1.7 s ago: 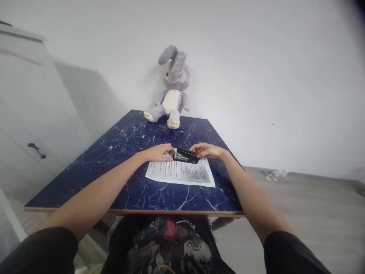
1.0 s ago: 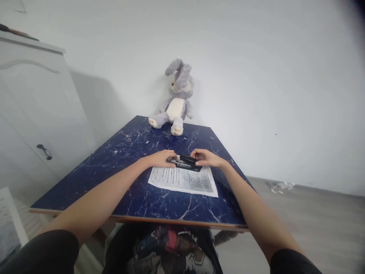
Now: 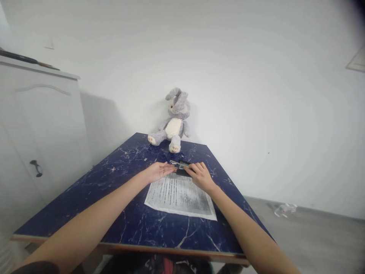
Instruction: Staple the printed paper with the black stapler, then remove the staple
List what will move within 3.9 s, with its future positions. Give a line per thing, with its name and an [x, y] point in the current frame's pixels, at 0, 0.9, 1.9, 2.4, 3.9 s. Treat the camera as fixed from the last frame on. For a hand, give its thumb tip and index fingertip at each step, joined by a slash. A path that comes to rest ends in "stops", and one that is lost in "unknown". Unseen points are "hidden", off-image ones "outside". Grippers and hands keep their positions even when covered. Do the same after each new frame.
black stapler with orange button: [184, 167] [184, 179] [182, 183] [182, 183] [180, 180]
strip of staples: hidden [165, 160] [202, 164] hidden hidden
left hand: [168, 163]/[174, 165] [170, 161]/[169, 160] [154, 157]/[155, 153] [155, 164]/[157, 165] [175, 170]/[172, 169]
right hand: [193, 170]/[184, 168] [184, 185]/[186, 179] [202, 165]/[202, 164] [208, 170]/[207, 168] [182, 187]/[175, 174]

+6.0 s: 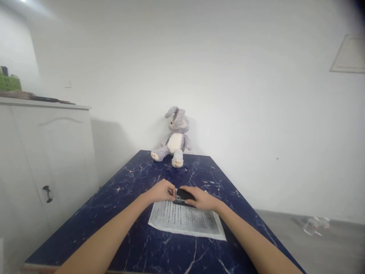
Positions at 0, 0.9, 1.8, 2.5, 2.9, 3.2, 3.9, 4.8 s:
black stapler with orange button: [185, 196] [185, 197] [236, 215] [219, 188] [183, 184] [168, 184] [187, 204] [187, 204]
printed paper: [186, 218] [186, 218] [230, 235] [222, 201] [184, 197] [165, 202] [176, 214] [177, 212]
left hand: [174, 201]/[174, 199] [173, 200]/[176, 188] [174, 180]/[173, 182] [173, 181]/[172, 183] [157, 170]/[159, 174] [155, 171]/[158, 175] [172, 195]/[177, 195] [174, 177]/[178, 185]
right hand: [186, 203]/[179, 190] [184, 203]/[179, 192] [241, 215]/[232, 208] [220, 189]/[215, 185] [183, 184]/[178, 182] [170, 185]/[165, 182] [188, 211]/[192, 207] [184, 183]/[184, 195]

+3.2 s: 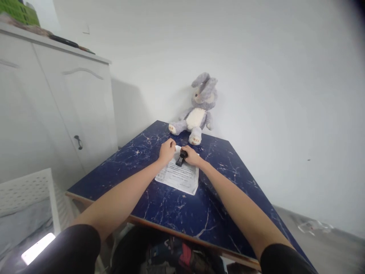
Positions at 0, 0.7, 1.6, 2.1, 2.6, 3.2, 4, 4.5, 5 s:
black stapler with orange button: [182, 157] [200, 178] [199, 178] [200, 178] [200, 178] [200, 175] [197, 163] [206, 160] [200, 174]
printed paper: [179, 171] [190, 185] stops
left hand: [174, 141]/[176, 146] [188, 168]/[192, 168] [194, 151]/[195, 159] [195, 149]/[197, 160] [189, 144]/[193, 157] [184, 142]/[192, 153] [189, 155]/[193, 156] [187, 148]/[188, 148] [203, 162]/[201, 161]
right hand: [186, 158]/[181, 154] [203, 186]/[208, 183] [203, 159]/[200, 171] [206, 157]/[202, 171] [205, 159]/[202, 172] [202, 181]/[196, 175] [204, 165]/[197, 160] [207, 166]/[205, 160] [199, 171]/[199, 162]

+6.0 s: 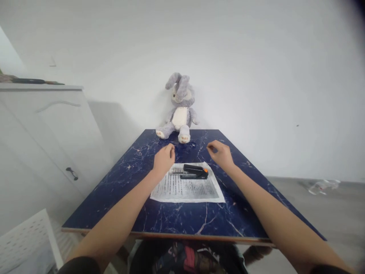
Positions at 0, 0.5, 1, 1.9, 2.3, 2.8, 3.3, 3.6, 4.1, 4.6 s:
black stapler with orange button: [194, 172] [194, 172] [194, 172] [195, 166] [195, 166] [195, 167] [195, 168] [191, 172] [210, 185] [244, 174]
printed paper: [187, 183] [187, 183] [187, 183] [187, 183] [187, 183] [187, 183] [187, 183] [187, 183] [202, 201] [243, 190]
left hand: [175, 152]/[176, 150] [158, 158]/[157, 154] [165, 153]/[168, 151] [185, 163]/[186, 160] [187, 167]/[185, 164] [187, 169]/[186, 166] [181, 168]/[182, 164] [185, 171]/[187, 166] [176, 155]/[177, 156] [178, 159]/[178, 159]
right hand: [210, 149]/[207, 150] [218, 155]/[215, 155] [200, 155]/[198, 154] [195, 171]/[195, 166] [195, 171]/[196, 167] [195, 171]/[195, 167] [193, 172]/[194, 168] [189, 177]/[187, 171] [215, 190]/[209, 187] [249, 173]/[242, 174]

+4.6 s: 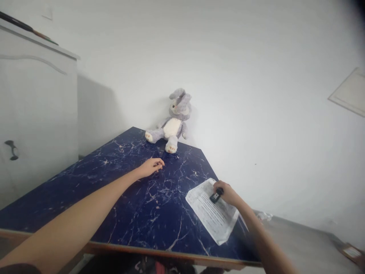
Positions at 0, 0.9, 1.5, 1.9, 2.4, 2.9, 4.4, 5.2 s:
black stapler with orange button: [217, 195] [159, 167] [172, 183] [181, 188] [182, 188] [182, 187] [178, 183] [178, 183]
printed paper: [213, 209] [160, 186] [159, 198] [176, 199] stops
left hand: [164, 166]/[163, 166] [147, 147]/[149, 148] [150, 155]/[154, 158] [160, 166]/[162, 160] [146, 156]/[141, 158] [155, 159]/[157, 161] [163, 172]/[168, 174] [163, 171]/[167, 174]
right hand: [221, 195]/[215, 194] [160, 168]/[157, 170] [180, 189]/[174, 186] [187, 195]/[182, 189] [187, 196]/[182, 190] [187, 196]/[182, 190] [181, 190]/[177, 186] [181, 190]/[178, 186]

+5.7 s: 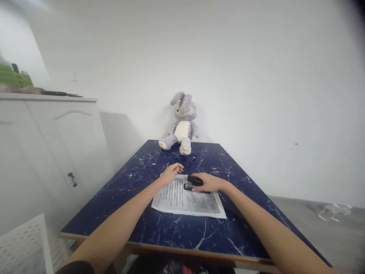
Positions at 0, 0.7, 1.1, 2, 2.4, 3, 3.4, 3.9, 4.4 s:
black stapler with orange button: [195, 183] [194, 182] [212, 169] [213, 174] [212, 176] [211, 179] [220, 176] [217, 173] [189, 179]
printed paper: [189, 197] [189, 197] [183, 188] [182, 186] [182, 187] [179, 188] [179, 189] [186, 188] [192, 192]
left hand: [179, 167]/[183, 169] [180, 177]/[184, 175] [177, 173]/[180, 172] [175, 169]/[178, 168] [176, 170]/[179, 169] [175, 170]/[179, 169] [176, 171]/[180, 170] [182, 179]/[185, 177] [179, 162]/[182, 167]
right hand: [195, 190]/[194, 184] [191, 188]/[194, 183] [209, 170]/[211, 168] [211, 180]/[213, 177] [202, 173]/[205, 173] [201, 167]/[200, 172] [197, 175]/[198, 175] [216, 178]/[217, 176] [187, 181]/[191, 179]

